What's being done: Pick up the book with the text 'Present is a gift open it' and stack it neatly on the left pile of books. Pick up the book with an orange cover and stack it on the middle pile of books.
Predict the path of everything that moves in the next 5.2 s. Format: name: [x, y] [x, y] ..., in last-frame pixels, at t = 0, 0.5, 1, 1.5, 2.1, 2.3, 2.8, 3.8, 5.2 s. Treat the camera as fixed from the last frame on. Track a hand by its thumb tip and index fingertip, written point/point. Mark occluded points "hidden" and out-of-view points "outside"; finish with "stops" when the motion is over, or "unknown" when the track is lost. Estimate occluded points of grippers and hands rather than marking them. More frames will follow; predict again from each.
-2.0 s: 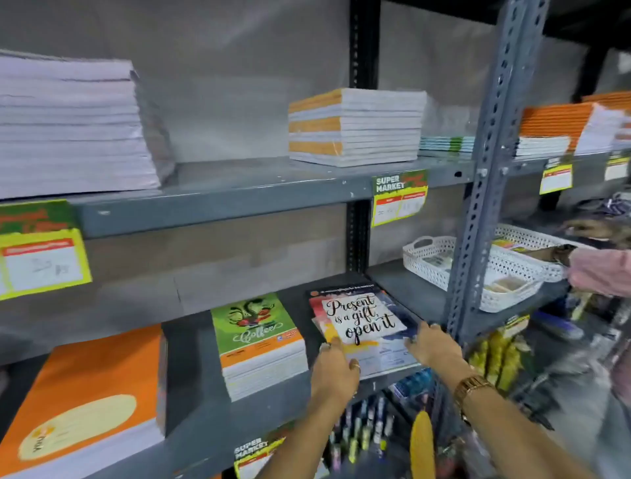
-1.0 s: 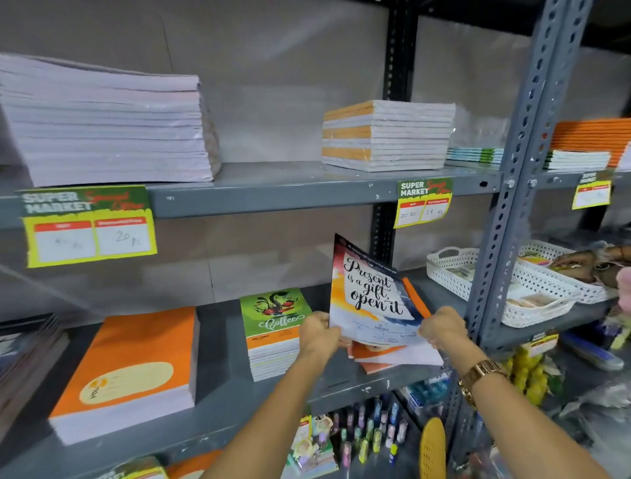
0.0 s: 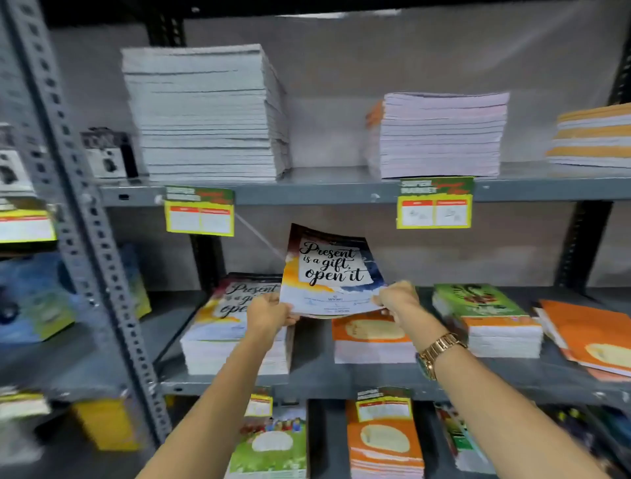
'Present is a gift, open it' book: [330, 274] [260, 302] [253, 306] [239, 303] stops
orange notebook: [594, 337] [594, 337] [594, 337] [594, 337] [594, 337] [594, 337] [587, 341] [478, 276] [364, 310]
left hand: [286, 310]/[285, 303] [191, 337]/[192, 324] [189, 330]/[188, 328] [299, 305]/[297, 300] [528, 332]/[531, 334] [585, 348]/[582, 347] [589, 352]/[584, 352] [457, 304]/[455, 298] [375, 319]/[373, 315]
right hand: [371, 302]/[382, 295] [280, 328]/[293, 321] [276, 333]/[285, 321] [381, 303]/[378, 298] [601, 341]/[602, 334] outside outside [535, 295]/[535, 293] [459, 302]/[456, 300]

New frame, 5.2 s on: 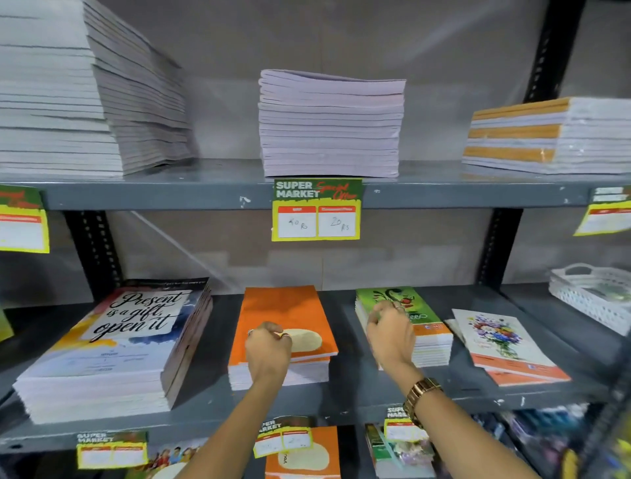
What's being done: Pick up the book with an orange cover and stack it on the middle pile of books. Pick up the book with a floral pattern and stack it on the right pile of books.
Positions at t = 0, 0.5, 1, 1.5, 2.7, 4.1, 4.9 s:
floral notebook: [503, 341] [503, 341] [503, 341] [512, 340] [432, 291] [408, 309] [408, 309]
floral notebook: hidden hidden hidden hidden [533, 348] [511, 346] [514, 307]
left hand: [283, 338]/[283, 333] [416, 343]/[426, 340] [493, 359]/[483, 359] [496, 364]/[484, 356] [435, 401]/[428, 371] [478, 406]/[464, 368] [461, 409]/[451, 369]
right hand: [377, 314]/[375, 311] [513, 341]/[509, 330] [533, 356]/[549, 368] [533, 357]/[547, 367] [467, 303]/[463, 302] [512, 360]/[529, 371] [541, 304]/[554, 304]

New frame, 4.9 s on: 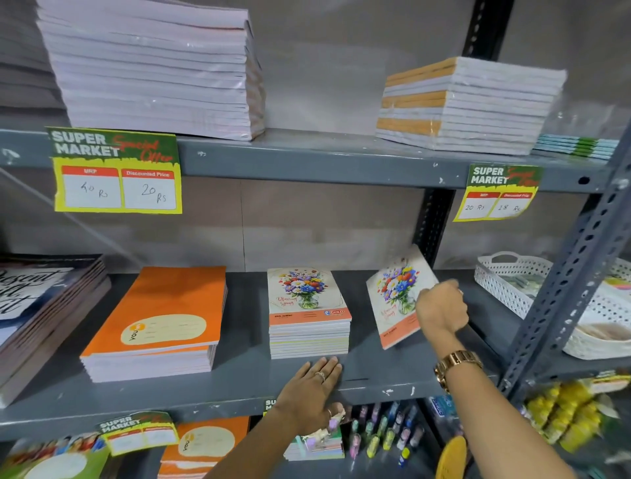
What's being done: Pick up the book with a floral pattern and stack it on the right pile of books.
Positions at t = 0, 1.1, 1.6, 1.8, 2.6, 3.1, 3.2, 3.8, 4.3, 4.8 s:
floral notebook: [404, 295] [299, 292] [303, 293] stops
left hand: [341, 399]/[342, 358] [304, 414]/[308, 367] [293, 364]/[297, 351] [285, 344]/[288, 324] [278, 328]/[276, 317] [270, 331]/[272, 323] [270, 331]/[271, 324] [272, 334]/[273, 311] [273, 335]/[273, 311] [279, 338]/[267, 306]
right hand: [434, 293]/[448, 293] [335, 292]/[346, 294] [361, 302]/[351, 301] [364, 313]/[357, 307] [348, 313]/[337, 316] [348, 321]/[340, 314] [349, 321]/[339, 315] [348, 327]/[341, 312] [347, 325]/[342, 309] [343, 325]/[356, 304]

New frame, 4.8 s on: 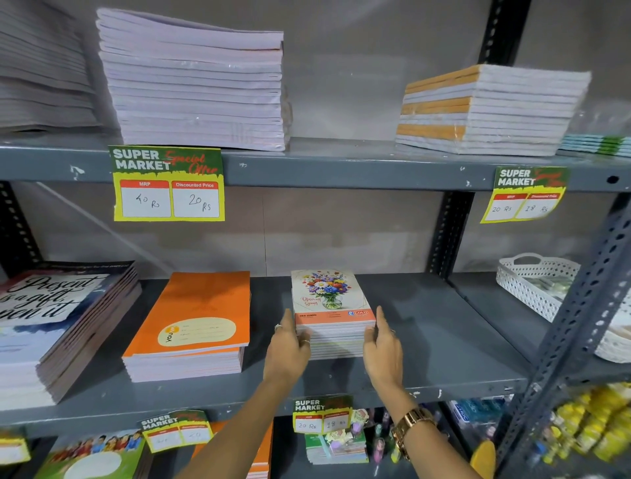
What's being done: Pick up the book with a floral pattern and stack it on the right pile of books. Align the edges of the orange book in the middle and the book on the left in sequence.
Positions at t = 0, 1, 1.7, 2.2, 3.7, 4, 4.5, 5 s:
left hand: [307, 340]/[293, 309] [168, 342]/[172, 343] [155, 337]/[163, 358] [157, 340]/[162, 362] [163, 352]/[163, 325] [142, 350]/[129, 307] outside outside
right hand: [369, 327]/[381, 306] [207, 346]/[218, 317] [196, 347]/[203, 317] [203, 391]/[208, 356] [203, 349]/[201, 321] [180, 339]/[192, 309] [67, 344]/[86, 308] outside/[11, 324]

